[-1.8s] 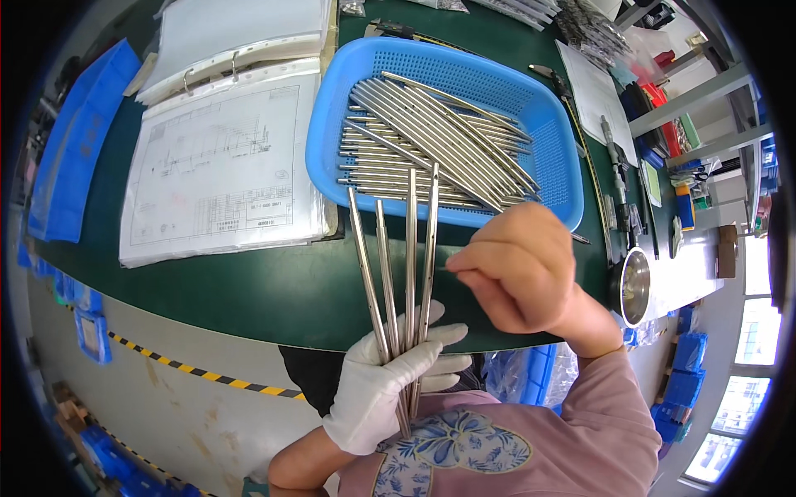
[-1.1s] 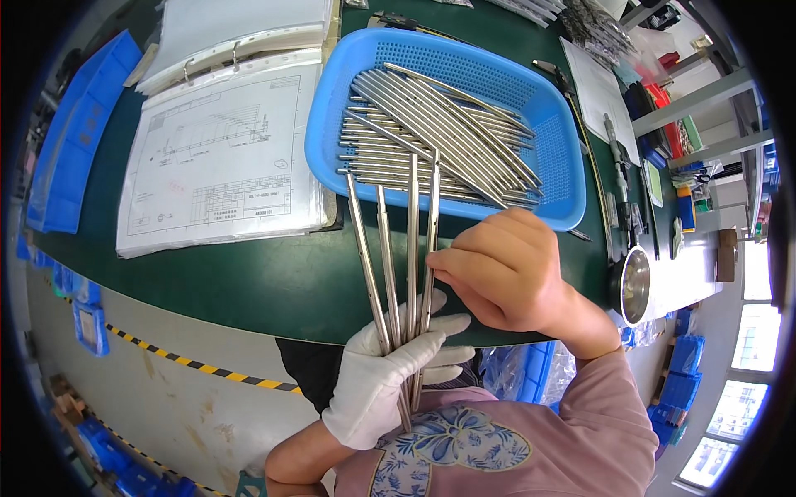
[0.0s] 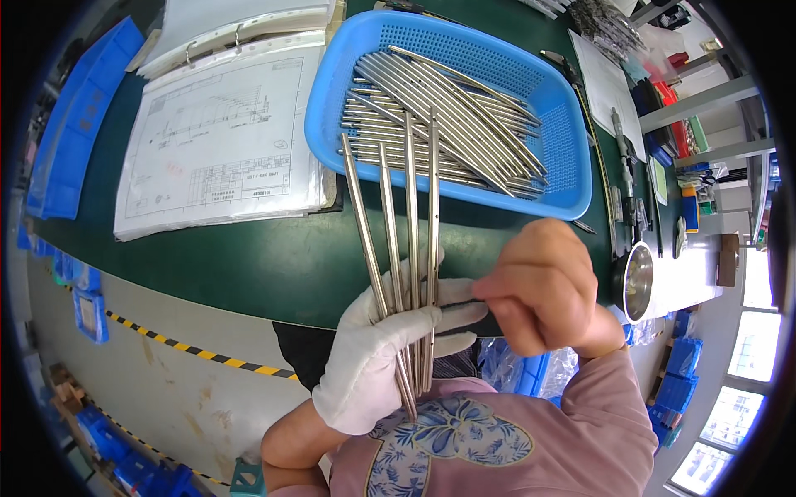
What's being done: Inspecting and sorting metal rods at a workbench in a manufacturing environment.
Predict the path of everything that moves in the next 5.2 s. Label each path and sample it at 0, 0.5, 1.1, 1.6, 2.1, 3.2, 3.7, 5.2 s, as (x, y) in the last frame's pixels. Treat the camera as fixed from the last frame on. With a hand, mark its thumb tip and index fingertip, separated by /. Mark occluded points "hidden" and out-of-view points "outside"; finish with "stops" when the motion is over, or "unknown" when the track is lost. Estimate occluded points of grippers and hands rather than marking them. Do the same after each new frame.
bunch of steel rods: (387, 273) (387, 272) (389, 265) (392, 265) (390, 266) (373, 252) (371, 259) (415, 258)
steel rod: (433, 248) (433, 246) (436, 240) (432, 236) (431, 237) (449, 180) hidden hidden
steel rod: (413, 252) (412, 252) (410, 246) (409, 243) (408, 244) (389, 232) (388, 236) (442, 248)
small metal gauge pin: (465, 298) (445, 303) (453, 332) (456, 328) (461, 328) (448, 236) hidden (464, 175)
left hand: (427, 315)/(439, 262) (434, 324)/(438, 257) (439, 299)/(440, 246) (439, 288)/(434, 242) (438, 284)/(436, 240) (390, 269)/(403, 232) (398, 281)/(401, 244) (441, 286)/(451, 256)
right hand: (481, 296)/(483, 278) (464, 305)/(460, 288) (479, 336)/(472, 321) (475, 334)/(473, 317) (480, 334)/(478, 321) (466, 217)/(462, 215) (488, 375)/(506, 365) (483, 170)/(480, 161)

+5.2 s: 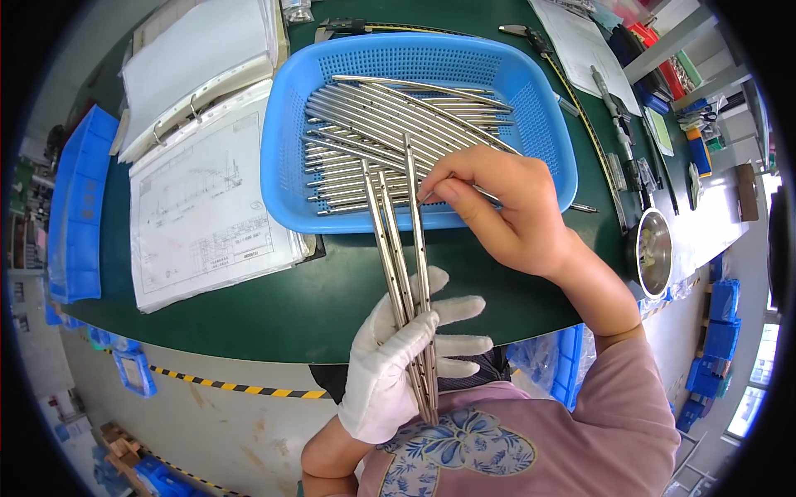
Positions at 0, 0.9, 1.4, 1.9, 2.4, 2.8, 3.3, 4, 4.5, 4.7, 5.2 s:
bunch of steel rods: (398, 288) (404, 287) (405, 287) (404, 280) (408, 302) (415, 299) (412, 294) (418, 290) (418, 285) (422, 284) (428, 286)
steel rod: (423, 273) (436, 276) (437, 273) (435, 262) (434, 260) (440, 255) (445, 247) (452, 248) (449, 241) stops
small metal gauge pin: (422, 201) (439, 242) (462, 245) (438, 282) (441, 282) (438, 282) (450, 297) (459, 311) (458, 326) (458, 332) hidden
left hand: (425, 313)/(436, 277) (433, 317)/(441, 276) (435, 313)/(441, 272) (434, 313)/(439, 265) (442, 353)/(439, 286) (446, 346)/(443, 282) (449, 337)/(440, 272) (462, 346)/(445, 271) (469, 342)/(447, 263) (473, 340)/(450, 261) (471, 323)/(455, 263)
right hand: (440, 191)/(435, 183) (457, 242)/(453, 237) (472, 248)/(471, 243) (463, 283)/(456, 280) (466, 280)/(459, 274) (462, 281)/(453, 275) (471, 295)/(465, 290) (479, 308)/(474, 295) (477, 336)/(465, 328) (486, 333)/(473, 323) (476, 285)/(475, 279)

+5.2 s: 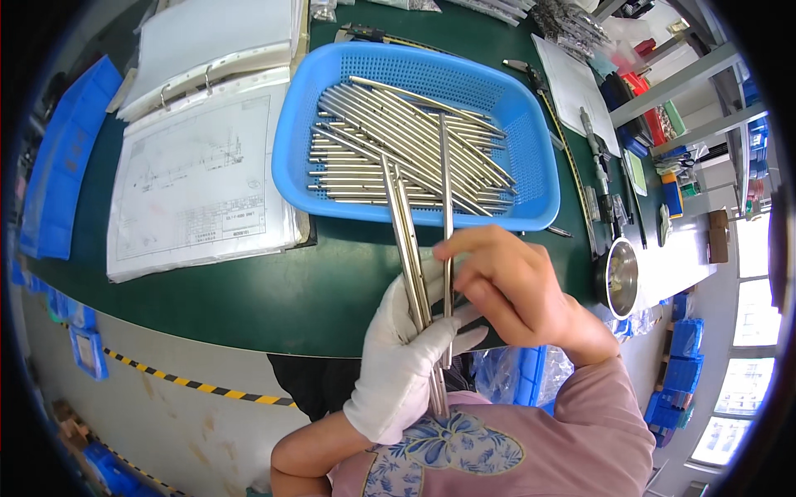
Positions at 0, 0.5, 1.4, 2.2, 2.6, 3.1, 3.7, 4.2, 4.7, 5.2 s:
bunch of steel rods: (417, 283) (396, 292) (426, 283) (424, 286) (429, 290) (430, 293) (432, 292) (437, 294) stops
steel rod: (448, 241) (457, 182) (438, 150) hidden hidden hidden hidden hidden hidden hidden
small metal gauge pin: hidden hidden hidden hidden (447, 226) (455, 234) (452, 237) (468, 243) (448, 230) (441, 235)
left hand: (457, 322)/(443, 265) (416, 299)/(425, 270) (445, 309)/(447, 286) (438, 343)/(449, 331) (439, 350)/(453, 337) (439, 353)/(452, 340) (440, 352)/(455, 338) stops
right hand: (466, 283)/(466, 277) (422, 161)/(426, 159) (389, 133)/(393, 135) (436, 128)/(436, 116) (461, 222)/(459, 212) (469, 233)/(467, 226) (464, 239)/(470, 230) (480, 241)/(487, 231) (459, 231)/(465, 221) (458, 235)/(459, 226)

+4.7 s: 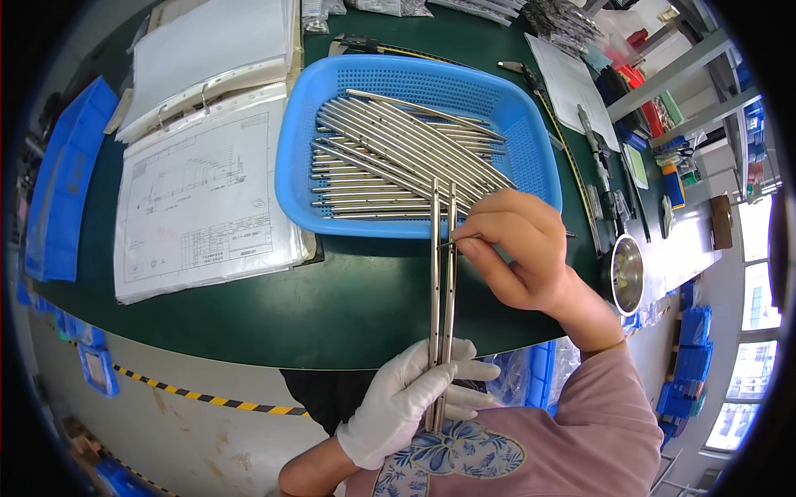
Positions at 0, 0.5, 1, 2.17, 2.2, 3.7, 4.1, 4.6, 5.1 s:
bunch of steel rods: (443, 303) (445, 303) (446, 304) (453, 291) (451, 290) (452, 278) (445, 269) (444, 265) (442, 261)
small metal gauge pin: (453, 242) (446, 247) (450, 287) (485, 273) (482, 285) (454, 304) (436, 290) (441, 285) (455, 317)
left hand: (450, 361)/(466, 351) (449, 359)/(468, 349) (453, 359)/(471, 349) (458, 347)/(470, 334) (458, 345)/(469, 332) (459, 331)/(470, 312) (457, 345)/(469, 319) (458, 338)/(468, 303) (455, 335)/(458, 293)
right hand: (464, 242)/(469, 233) (462, 246)/(464, 238) (464, 289)/(464, 279) (489, 287)/(491, 277) (490, 289)/(492, 279) (476, 306)/(472, 294) (454, 294)/(444, 281) (460, 284)/(451, 276) (470, 318)/(467, 307)

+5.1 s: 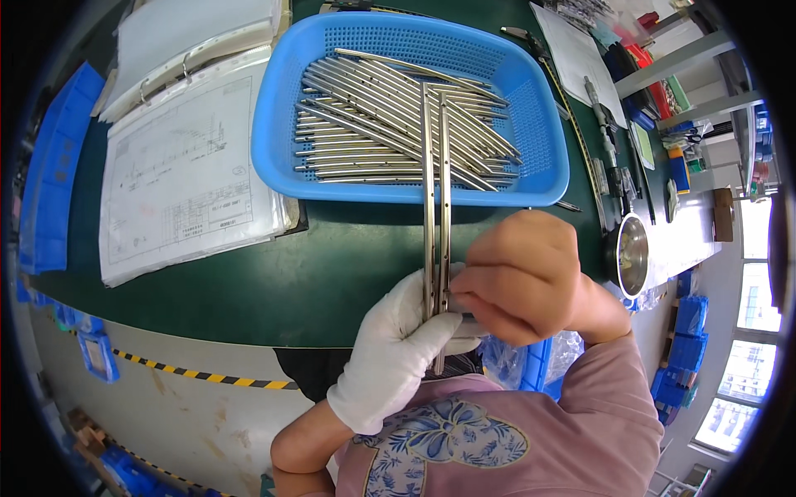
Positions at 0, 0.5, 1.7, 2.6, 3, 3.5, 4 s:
bunch of steel rods: (437, 231) (445, 232) (444, 230) (451, 225) (452, 223) (450, 223) (438, 207)
small metal gauge pin: (449, 293) (458, 303) (430, 267) (460, 320) (460, 312) (459, 302) (458, 314)
left hand: (449, 312)/(453, 266) (457, 313)/(459, 270) (459, 323)/(456, 263) (469, 349)/(466, 282) (475, 345)/(470, 275) (466, 346)/(467, 274) (446, 337)/(446, 262)
right hand: (466, 295)/(463, 283) (483, 305)/(477, 291) (455, 271)/(449, 260) (474, 319)/(477, 306) (478, 319)/(476, 306) (481, 307)/(479, 292) (478, 313)/(478, 302)

